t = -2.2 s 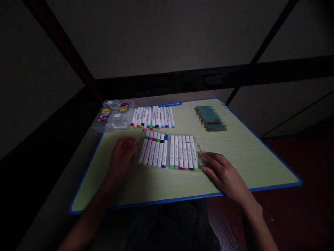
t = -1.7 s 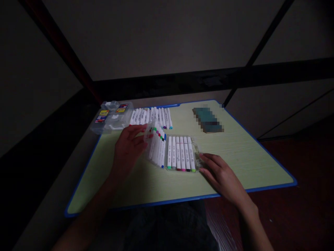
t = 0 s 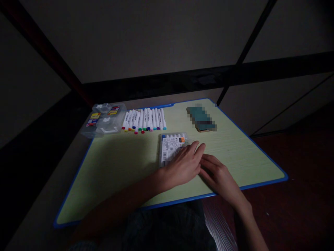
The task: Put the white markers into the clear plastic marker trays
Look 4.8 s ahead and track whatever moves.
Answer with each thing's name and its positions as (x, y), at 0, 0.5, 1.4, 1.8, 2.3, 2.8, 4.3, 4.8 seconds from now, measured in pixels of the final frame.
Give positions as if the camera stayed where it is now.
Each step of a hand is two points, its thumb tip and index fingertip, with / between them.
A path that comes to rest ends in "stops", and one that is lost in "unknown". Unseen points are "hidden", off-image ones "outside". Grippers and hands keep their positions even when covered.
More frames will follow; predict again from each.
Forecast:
clear folding case filled with white markers: (174, 149) (175, 152) (175, 152) (176, 152) (172, 149) (169, 144) (169, 149) (170, 150)
left hand: (199, 163)/(206, 147) (183, 174)/(188, 152) (181, 179)/(187, 156) (183, 180)/(186, 156) (180, 173)/(179, 152) (164, 158)/(167, 142) (165, 161)/(165, 144) (165, 161)/(167, 146)
right hand: (198, 169)/(192, 161) (200, 171)/(194, 157) (198, 157)/(195, 150) (192, 148)/(192, 147) (187, 146)/(188, 139) (177, 136)/(177, 130) (178, 127)/(176, 133) (179, 130)/(177, 134)

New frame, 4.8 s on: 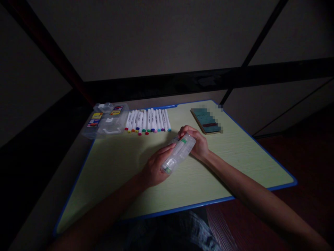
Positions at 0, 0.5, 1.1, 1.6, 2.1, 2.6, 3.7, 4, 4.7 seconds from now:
clear folding case filled with white markers: (178, 153) (177, 150) (174, 148) (174, 141) (174, 142) (174, 144) (174, 141) (182, 144) (179, 144)
left hand: (171, 165)/(175, 149) (170, 163)/(171, 146) (169, 161)/(168, 145) (165, 156)/(164, 141) (157, 147)/(163, 146) (157, 146)/(162, 147) (150, 136)/(161, 141) (164, 145)/(172, 149) (165, 150)/(169, 147)
right hand: (187, 132)/(184, 136) (201, 120)/(181, 135) (180, 152)/(180, 136) (179, 148)/(183, 134) (178, 149)/(181, 135) (178, 151)/(182, 137) (181, 145)/(185, 132) (192, 142)/(190, 129) (181, 138)/(174, 126)

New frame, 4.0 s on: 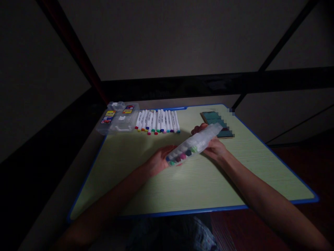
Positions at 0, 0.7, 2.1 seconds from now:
clear folding case filled with white markers: (192, 146) (189, 146) (177, 141)
left hand: (174, 145)/(181, 150) (175, 150)/(179, 148) (163, 148)/(162, 139)
right hand: (204, 144)/(201, 131) (191, 140)/(185, 127) (186, 142)/(182, 130)

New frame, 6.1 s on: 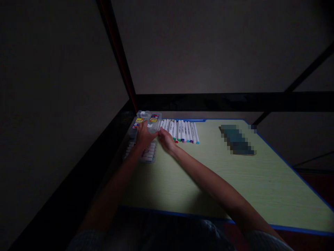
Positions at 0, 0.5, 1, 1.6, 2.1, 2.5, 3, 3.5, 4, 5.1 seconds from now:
tall clear marker box with yellow label: (152, 125) (154, 125) (168, 119) (206, 153) (219, 165) (214, 143) (204, 146) (200, 151) (201, 152) (208, 162)
left hand: (157, 132)/(148, 122) (158, 130)/(153, 124) (164, 135)/(160, 123) (183, 168)/(192, 154) (193, 176)/(213, 155) (198, 144)/(184, 116) (201, 141)/(191, 129) (199, 147)/(186, 134) (199, 148)/(196, 141) (207, 156)/(197, 138)

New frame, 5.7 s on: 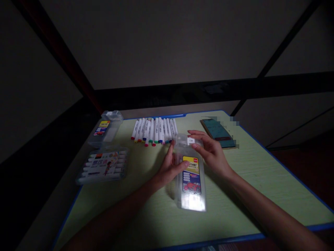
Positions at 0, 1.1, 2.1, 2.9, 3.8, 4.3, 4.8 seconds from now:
tall clear marker box with yellow label: (190, 172) (191, 172) (190, 171) (189, 169) (187, 176) (186, 185) (185, 183)
left hand: (190, 162)/(179, 139) (190, 163)/(178, 140) (188, 162)/(176, 141) (187, 159)/(178, 140) (186, 163)/(183, 142) (188, 175)/(198, 155) (185, 171)/(195, 152)
right hand: (192, 144)/(188, 138) (192, 144)/(190, 139) (191, 144)/(188, 138) (191, 146)/(188, 135) (201, 143)/(195, 128) (228, 184)/(189, 139) (222, 179)/(190, 139)

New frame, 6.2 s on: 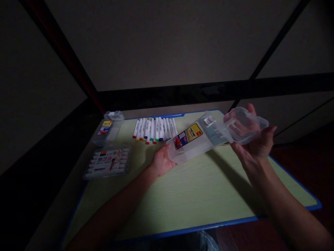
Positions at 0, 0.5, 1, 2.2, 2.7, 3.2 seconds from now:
tall clear marker box with yellow label: (197, 137) (187, 126) (194, 125) stops
left hand: (171, 145)/(179, 141) (164, 121)/(167, 119) (180, 112)/(184, 111) (187, 114)/(190, 114) unknown
right hand: (269, 124)/(247, 107) (226, 153)/(239, 126) (206, 165)/(217, 149) (204, 162)/(199, 160) (205, 159)/(198, 157) (208, 156)/(203, 147)

